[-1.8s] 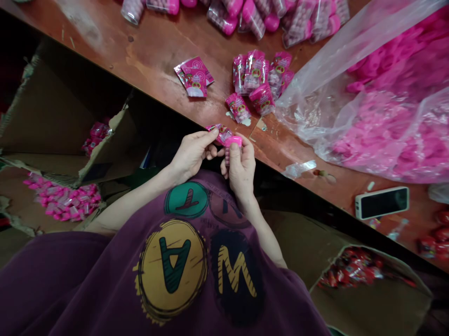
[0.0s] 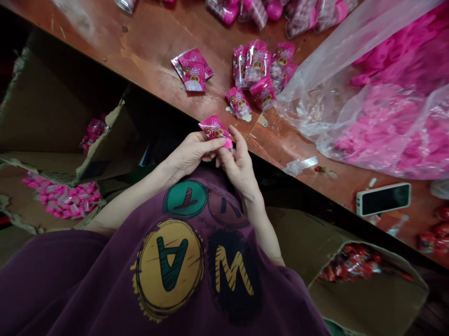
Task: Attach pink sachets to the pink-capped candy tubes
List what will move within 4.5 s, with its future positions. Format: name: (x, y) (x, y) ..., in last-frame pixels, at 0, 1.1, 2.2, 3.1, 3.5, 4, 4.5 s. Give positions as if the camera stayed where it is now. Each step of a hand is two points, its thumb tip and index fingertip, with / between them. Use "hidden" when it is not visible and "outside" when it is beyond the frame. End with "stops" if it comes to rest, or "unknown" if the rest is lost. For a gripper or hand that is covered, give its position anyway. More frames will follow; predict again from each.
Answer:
pink printed sachet: (194, 77) (194, 77) (194, 77) (192, 85) (181, 80) (210, 96) (227, 112)
pink-capped candy tube: hidden hidden hidden hidden (216, 44) (245, 128) (251, 140)
left hand: (232, 138)/(225, 146) (232, 137)/(228, 145) (187, 89)/(191, 98) (187, 66)/(189, 97) (180, 69)/(180, 93) (216, 94)/(209, 109) (240, 114)/(228, 127)
right hand: (222, 147)/(227, 126) (226, 149)/(232, 129) (200, 90)/(199, 71) outside (206, 45)/(204, 31) (245, 129)/(246, 123) (262, 132)/(254, 128)

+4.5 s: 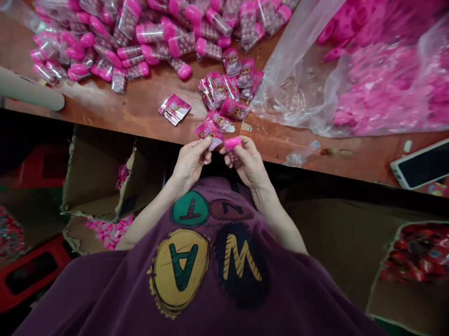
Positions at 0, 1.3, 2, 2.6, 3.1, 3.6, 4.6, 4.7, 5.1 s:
pink printed sachet: (209, 133) (222, 148) (207, 142) (213, 145) (211, 145) (213, 147) (217, 144) (219, 144) (208, 141)
pink-capped candy tube: (234, 151) (243, 150) (237, 155) (233, 155) (234, 156) (232, 159) (229, 163) (229, 163) (223, 157)
left hand: (215, 134)/(211, 147) (228, 148)/(223, 158) (209, 135)/(205, 148) (214, 138)/(211, 151) (213, 137)/(209, 152) (214, 136)/(212, 154) (230, 151)/(226, 156) (231, 153)/(228, 158) (224, 149)/(220, 154)
right hand: (237, 144)/(234, 140) (230, 148)/(239, 145) (235, 150)/(235, 149) (231, 151)/(231, 151) (234, 151)/(232, 153) (232, 154)/(231, 155) (227, 162)/(228, 147) (225, 164)/(228, 146) (225, 166)/(228, 148)

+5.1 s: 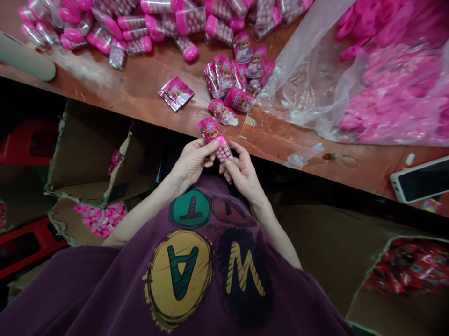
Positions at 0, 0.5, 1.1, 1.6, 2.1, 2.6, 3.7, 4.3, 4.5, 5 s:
pink printed sachet: (209, 131) (208, 131) (219, 130) hidden hidden hidden hidden hidden hidden hidden
pink-capped candy tube: (222, 149) (221, 148) (222, 136) hidden hidden hidden hidden hidden hidden hidden
pink printed sachet: hidden hidden hidden (176, 88) (170, 92) (171, 90) (145, 107) (193, 120) (198, 119) (216, 132)
pink-capped candy tube: (187, 48) (187, 48) (187, 48) (187, 48) (187, 48) (187, 48) (166, 39) (209, 127) (223, 136) (238, 134)
pink printed sachet: hidden hidden hidden hidden hidden (190, 78) (178, 92) stops
left hand: (226, 140)/(220, 145) (222, 138)/(220, 149) (226, 141)/(228, 150) (174, 104)/(179, 109) (176, 96)/(175, 97) (182, 93)/(182, 95) (152, 102)/(153, 115) (200, 117)/(198, 132) (206, 121)/(200, 135) (221, 132)/(218, 146)
right hand: (224, 159)/(229, 141) (222, 154)/(227, 140) (225, 138)/(227, 123) (186, 90)/(189, 87) (183, 89)/(188, 94) (190, 77)/(186, 76) (155, 50)/(165, 46) (199, 127)/(208, 121) (216, 131)/(220, 130) (220, 129)/(231, 128)

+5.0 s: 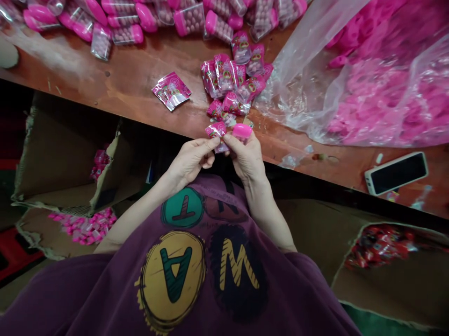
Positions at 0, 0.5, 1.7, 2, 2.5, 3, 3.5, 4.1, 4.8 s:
pink printed sachet: (218, 135) (204, 134) (200, 137) (201, 136) (203, 135) (207, 136) (212, 136) (206, 136) (235, 111)
pink-capped candy tube: (240, 137) (234, 142) (227, 152) (223, 151) (218, 154) (216, 157) (220, 155) (213, 150) (236, 115)
left hand: (224, 136)/(219, 149) (210, 126)/(203, 137) (200, 128)/(196, 140) (202, 128)/(198, 139) (208, 130)/(204, 144) (221, 143)/(216, 155) (224, 143)/(220, 155) (217, 142)/(214, 155) (229, 140)/(226, 130)
right hand: (223, 132)/(231, 130) (227, 146)/(223, 132) (228, 153)/(227, 142) (229, 148)/(223, 144) (222, 150)/(218, 150) (216, 155)/(221, 139) (220, 153)/(222, 138) (219, 156)/(218, 139) (228, 114)/(231, 111)

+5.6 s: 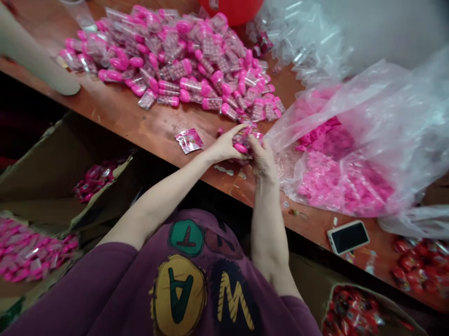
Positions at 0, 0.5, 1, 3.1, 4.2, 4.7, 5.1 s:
bunch of sachet-wrapped candy tubes: (246, 141) (129, 109) (75, 176) hidden hidden hidden hidden
bunch of sachet-wrapped candy tubes: (248, 134) (248, 134) (248, 134) (242, 145) (83, 177) hidden hidden
left hand: (251, 158)/(257, 126) (137, 132)/(131, 97) unknown
right hand: (252, 133)/(250, 133) (121, 109)/(125, 100) (77, 184)/(79, 170) (245, 154)/(255, 140) (83, 185)/(74, 169) (195, 181)/(188, 177) (210, 180)/(204, 172)

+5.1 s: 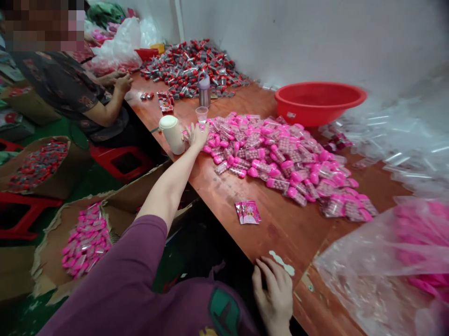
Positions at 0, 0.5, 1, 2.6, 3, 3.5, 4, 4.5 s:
pink printed sachet: (250, 212) (250, 212) (250, 212) (265, 221) (260, 229) (271, 230) (250, 217) (259, 227)
left hand: (208, 124)/(202, 124) (212, 137)/(204, 134) (212, 147)/(214, 145) (244, 218)/(236, 200) (265, 230)/(257, 232) (267, 233)/(251, 234) (257, 220)/(246, 225) (271, 230)/(259, 232)
right hand: (258, 270)/(255, 259) (257, 265)/(256, 261) (259, 231)/(254, 213) (271, 221)/(266, 226) (264, 234)/(261, 235) (279, 231)/(271, 241) (259, 225)/(257, 224) (265, 230)/(261, 238)

